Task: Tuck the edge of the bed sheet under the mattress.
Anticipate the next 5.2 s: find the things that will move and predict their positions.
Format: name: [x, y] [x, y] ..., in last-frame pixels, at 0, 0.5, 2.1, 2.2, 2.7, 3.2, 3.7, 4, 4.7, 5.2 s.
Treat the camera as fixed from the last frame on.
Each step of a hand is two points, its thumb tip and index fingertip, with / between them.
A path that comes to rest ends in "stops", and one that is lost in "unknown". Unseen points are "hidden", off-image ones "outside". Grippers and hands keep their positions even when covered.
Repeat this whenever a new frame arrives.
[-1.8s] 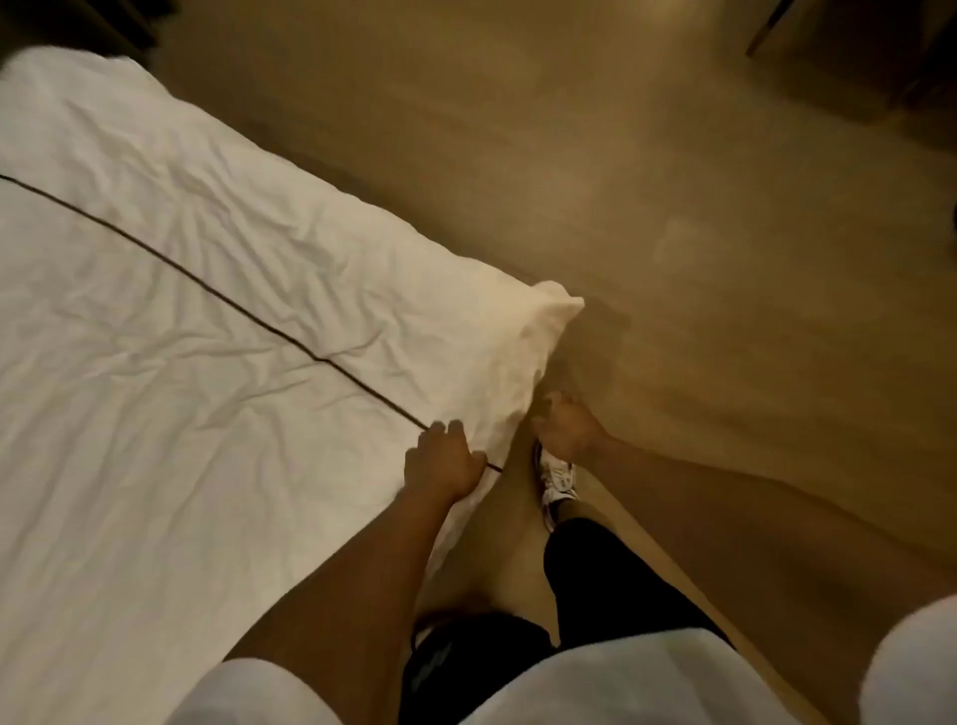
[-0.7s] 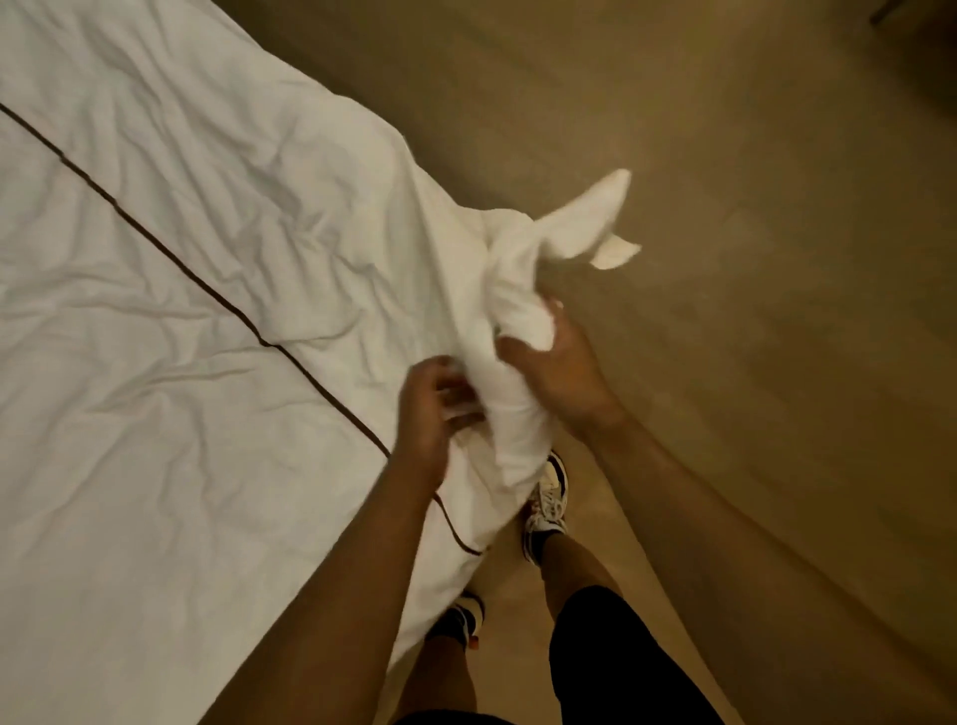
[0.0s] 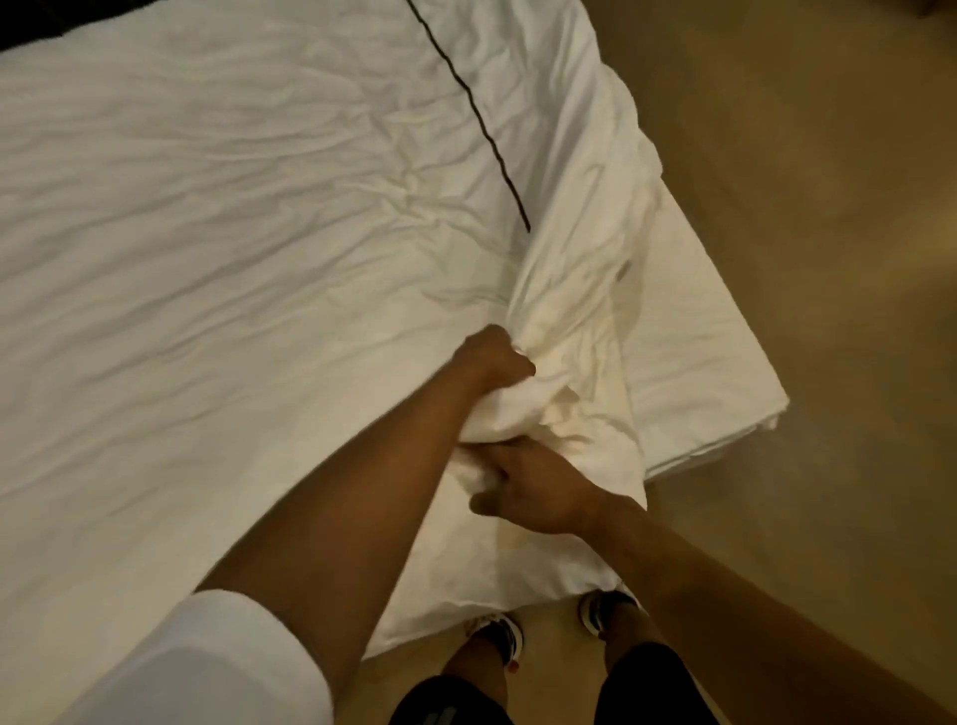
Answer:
white duvet with a thin brown stripe: [284, 254] [252, 295] [157, 455] [179, 457] [224, 473] [277, 462] [274, 476] [284, 488] [319, 470] [318, 465]
left hand: [534, 366]/[501, 355] [477, 428]/[470, 417] [184, 641]/[156, 645] [206, 623]/[174, 635] [170, 658]/[152, 651] outside [359, 682]/[361, 668] [438, 716]/[436, 688] [508, 635]/[512, 616] [576, 686]/[568, 594]
right hand: [474, 502]/[457, 463] [469, 311]/[527, 323] [298, 637]/[291, 657] [320, 630]/[318, 655] [388, 616]/[393, 651] [479, 621]/[506, 624] [505, 634]/[513, 633] [534, 627]/[523, 636] [544, 642]/[545, 645] [637, 701]/[654, 678]

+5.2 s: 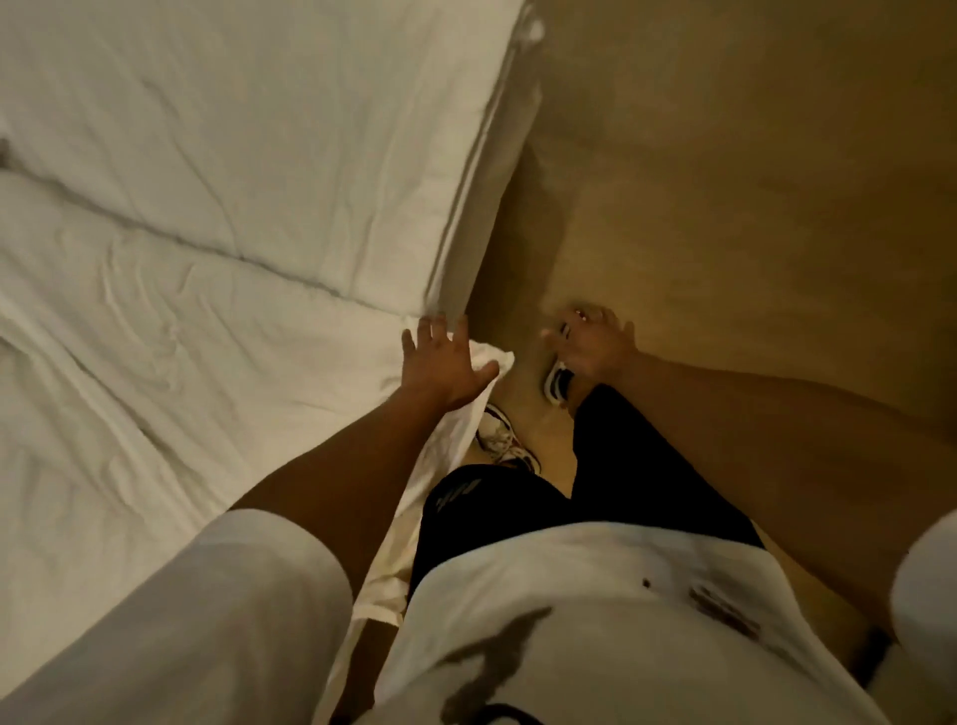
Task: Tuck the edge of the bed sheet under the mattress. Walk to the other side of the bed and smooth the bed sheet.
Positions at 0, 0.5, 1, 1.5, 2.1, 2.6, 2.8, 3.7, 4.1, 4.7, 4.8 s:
white duvet with a thin brown stripe: [165, 404] outside outside outside outside outside outside outside outside outside outside
left hand: [496, 363]/[459, 319] [636, 22]/[579, 5] outside outside outside outside outside outside outside outside outside
right hand: [542, 334]/[558, 312] [740, 41]/[755, 25] outside outside outside outside outside outside outside outside outside

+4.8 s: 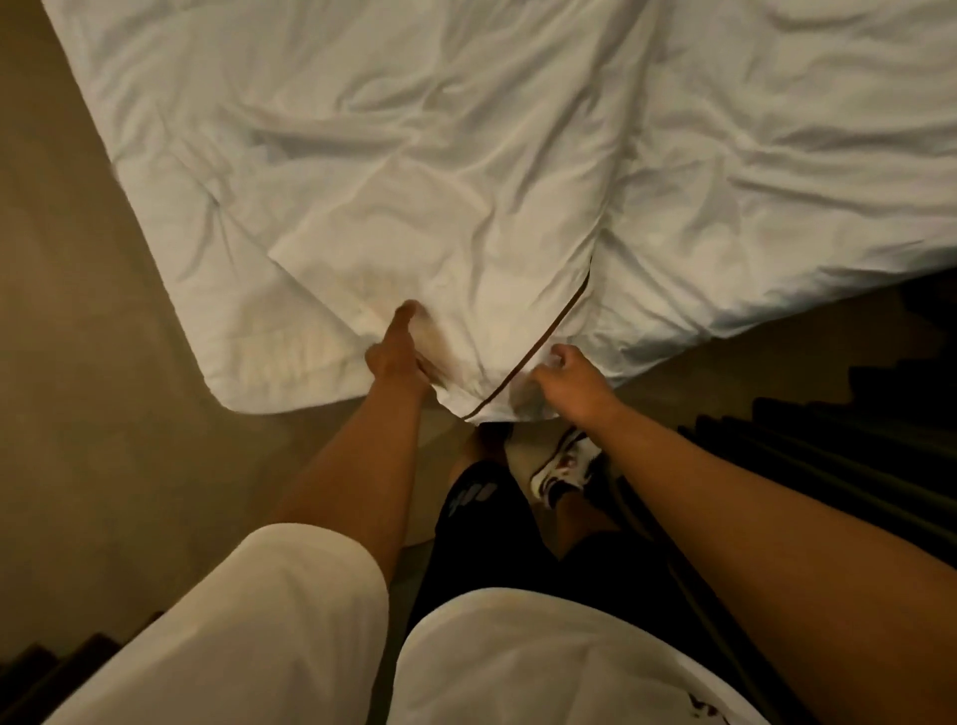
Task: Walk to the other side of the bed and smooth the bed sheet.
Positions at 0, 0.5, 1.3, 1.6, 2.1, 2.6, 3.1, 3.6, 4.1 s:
white duvet with a thin brown stripe: [568, 164] [669, 68] [790, 71] [762, 87] [816, 95] [798, 121] [746, 83] [770, 82] [790, 77]
left hand: [418, 299]/[403, 337] [649, 378]/[636, 339] [767, 423]/[740, 375] [780, 421]/[753, 410] [860, 457]/[831, 431] [658, 345]/[606, 356] [683, 261]/[635, 277] [643, 307]/[599, 276] [937, 215]/[909, 161]
right hand: [534, 368]/[554, 349] [677, 218]/[664, 224] [919, 290]/[903, 290] [846, 221]/[883, 210] outside [858, 310]/[852, 312] [716, 259]/[707, 209] [806, 253]/[825, 195] outside

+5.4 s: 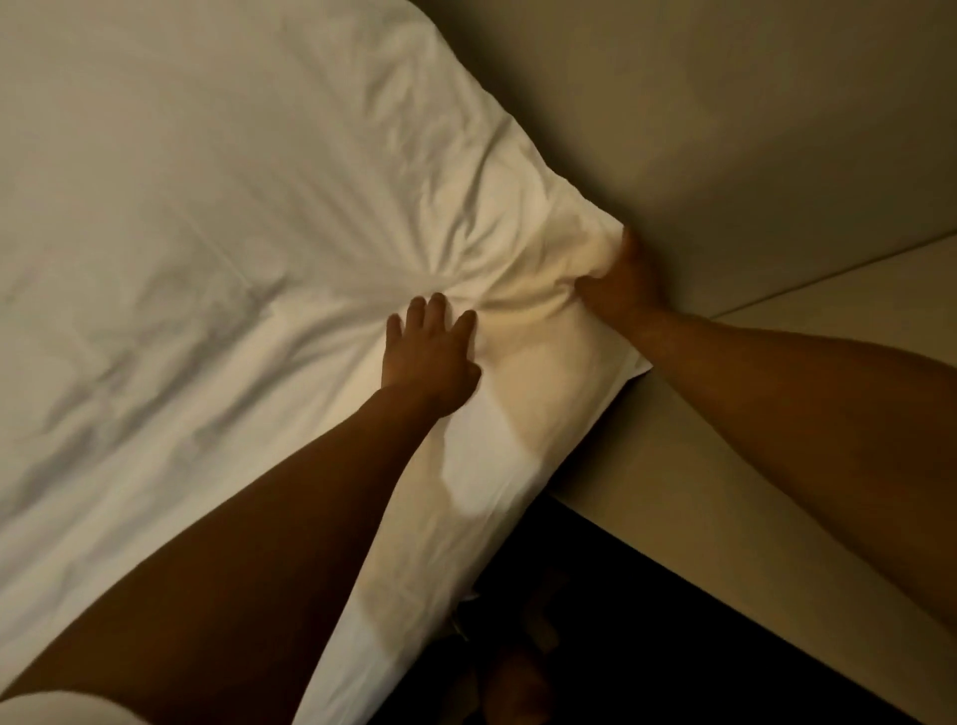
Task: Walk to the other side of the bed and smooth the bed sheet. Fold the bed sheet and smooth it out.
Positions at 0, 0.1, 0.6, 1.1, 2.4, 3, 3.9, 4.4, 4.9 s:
white duvet with a thin brown stripe: [239, 254] [242, 260] [83, 348] outside outside outside outside stops
left hand: [470, 362]/[467, 308] [468, 362]/[464, 308] [402, 355]/[381, 350] outside outside outside outside unknown
right hand: [574, 279]/[627, 237] [571, 279]/[616, 241] [365, 447]/[374, 439] outside outside outside outside unknown

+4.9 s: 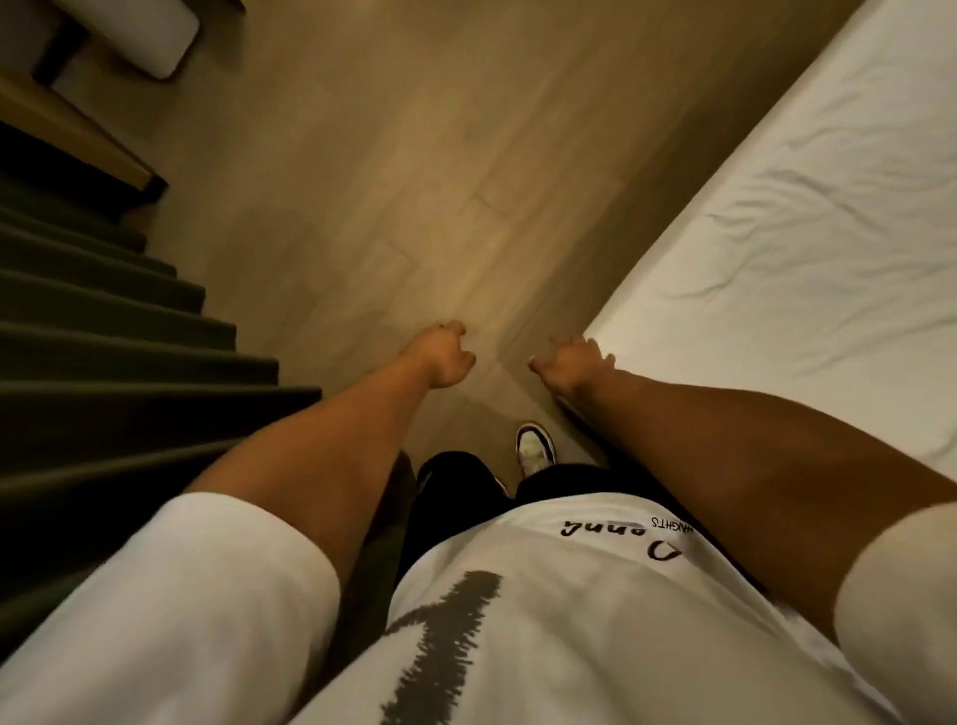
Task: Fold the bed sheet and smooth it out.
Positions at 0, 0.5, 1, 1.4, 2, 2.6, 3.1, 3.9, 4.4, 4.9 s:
left hand: [465, 344]/[453, 318] [461, 80]/[462, 63] outside outside outside outside outside outside outside unknown
right hand: [528, 348]/[553, 328] [546, 83]/[589, 103] outside outside outside outside outside outside outside outside

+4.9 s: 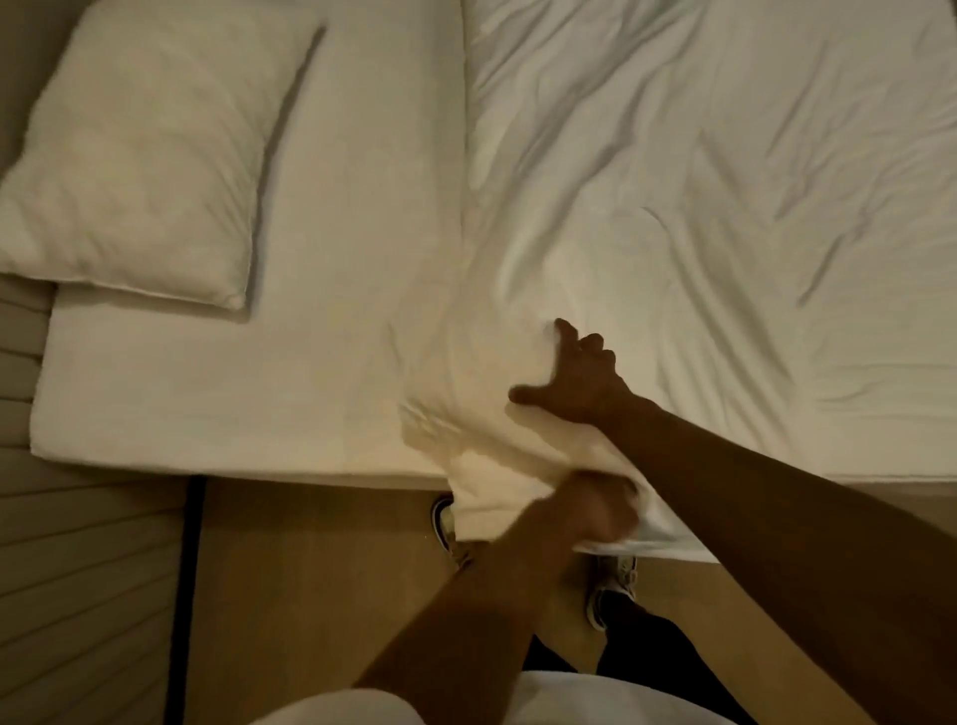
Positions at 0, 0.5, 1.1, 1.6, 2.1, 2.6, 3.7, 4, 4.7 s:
white duvet with a thin brown stripe: [613, 239] [598, 297] [598, 308] [595, 303] [564, 366] [581, 373] [602, 361] [608, 357] [594, 371]
right hand: [510, 390]/[562, 326] [660, 469]/[656, 420] [708, 395]/[691, 420] [869, 460]/[861, 452] [808, 497]/[815, 486] [865, 498]/[862, 506] unknown

